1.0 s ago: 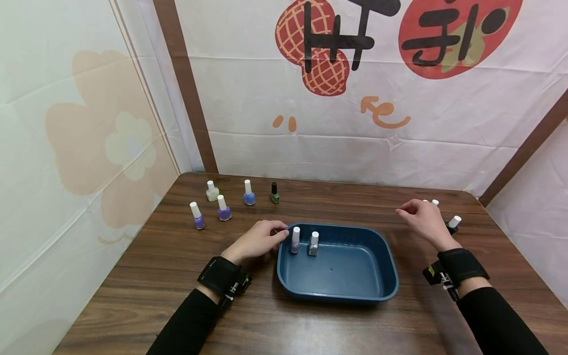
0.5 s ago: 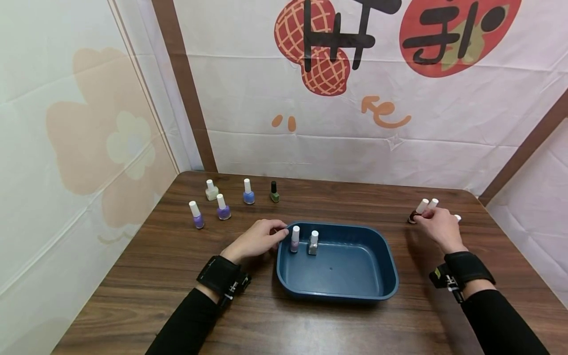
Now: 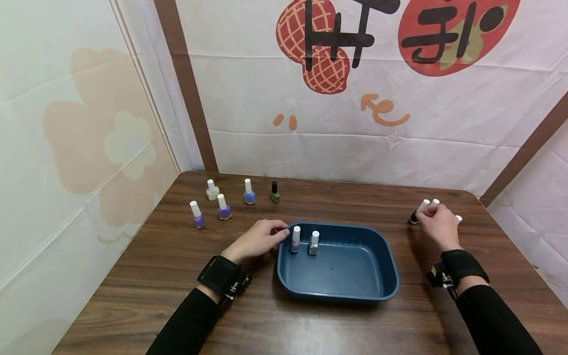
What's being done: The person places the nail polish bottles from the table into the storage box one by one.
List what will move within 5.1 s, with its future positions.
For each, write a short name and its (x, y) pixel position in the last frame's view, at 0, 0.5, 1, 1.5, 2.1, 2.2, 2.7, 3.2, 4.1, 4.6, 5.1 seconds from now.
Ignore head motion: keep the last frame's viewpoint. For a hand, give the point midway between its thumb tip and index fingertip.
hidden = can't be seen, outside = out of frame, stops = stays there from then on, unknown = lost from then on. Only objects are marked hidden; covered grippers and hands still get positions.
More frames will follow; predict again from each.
dark red nail polish bottle: (419, 212) (419, 212) (420, 212) (420, 210) (417, 209) (416, 209) (418, 211) (415, 207) (404, 199) (398, 195) (390, 191)
right hand: (412, 212) (407, 211) (408, 211) (408, 210) (405, 209) (405, 209) (407, 211) (404, 208) (394, 199) (387, 197) (379, 192)

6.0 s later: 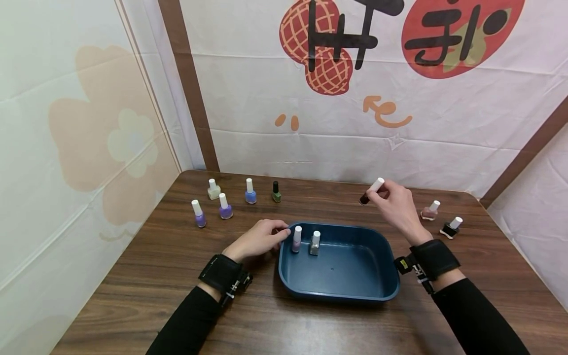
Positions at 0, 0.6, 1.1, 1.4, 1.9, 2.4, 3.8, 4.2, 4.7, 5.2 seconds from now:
dark red nail polish bottle: (372, 191) (358, 196) (349, 202) (342, 207) (338, 217) (336, 223) (334, 238) stops
right hand: (359, 192) (344, 198) (334, 206) (329, 210) (325, 218) (323, 225) (321, 238) stops

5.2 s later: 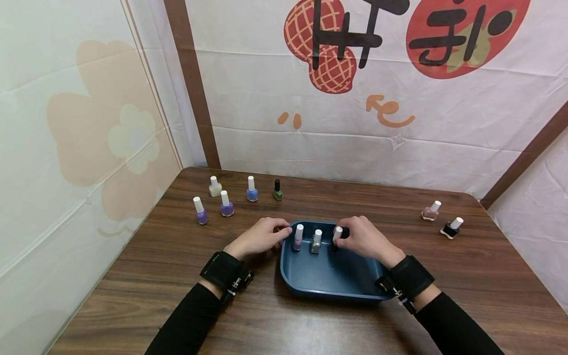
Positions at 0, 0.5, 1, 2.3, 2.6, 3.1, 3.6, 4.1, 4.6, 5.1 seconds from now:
right hand: (322, 239) (323, 239) (323, 239) (334, 220) (348, 210) (386, 202) (413, 208) (423, 210) stops

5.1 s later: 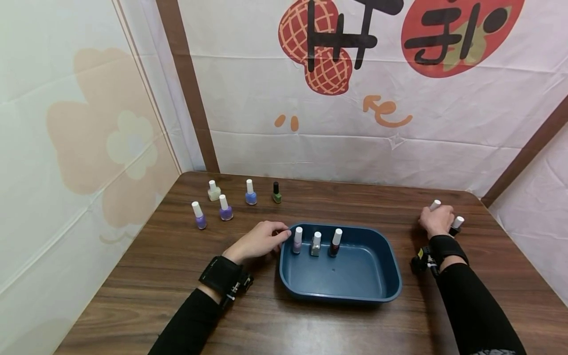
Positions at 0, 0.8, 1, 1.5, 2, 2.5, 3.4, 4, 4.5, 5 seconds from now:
dusty pink nail polish bottle: (432, 208) (427, 209) (427, 209) (426, 209) (425, 209) (418, 204) (404, 196) (392, 192) (379, 196) (369, 205)
right hand: (424, 209) (418, 208) (418, 208) (417, 209) (413, 209) (403, 204) (393, 193) (383, 189) (370, 193) (360, 202)

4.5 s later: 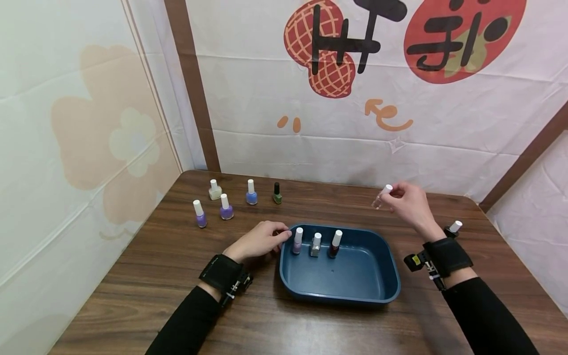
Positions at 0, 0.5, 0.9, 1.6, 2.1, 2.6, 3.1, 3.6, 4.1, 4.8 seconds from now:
dusty pink nail polish bottle: (382, 197) (372, 206) (367, 213) (362, 222) (358, 229) (356, 236) (354, 241) (353, 244) stops
right hand: (371, 195) (361, 204) (356, 210) (350, 221) (345, 227) (344, 235) (342, 238) (342, 240) stops

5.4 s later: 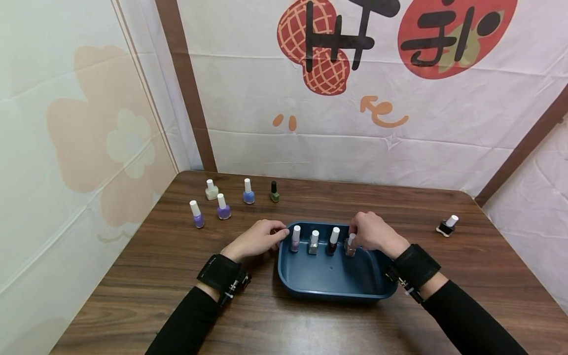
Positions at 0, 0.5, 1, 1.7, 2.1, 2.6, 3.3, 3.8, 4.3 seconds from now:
right hand: (338, 241) (337, 242) (337, 243) (339, 235) (347, 221) (371, 208) (416, 205) (436, 216) (440, 225)

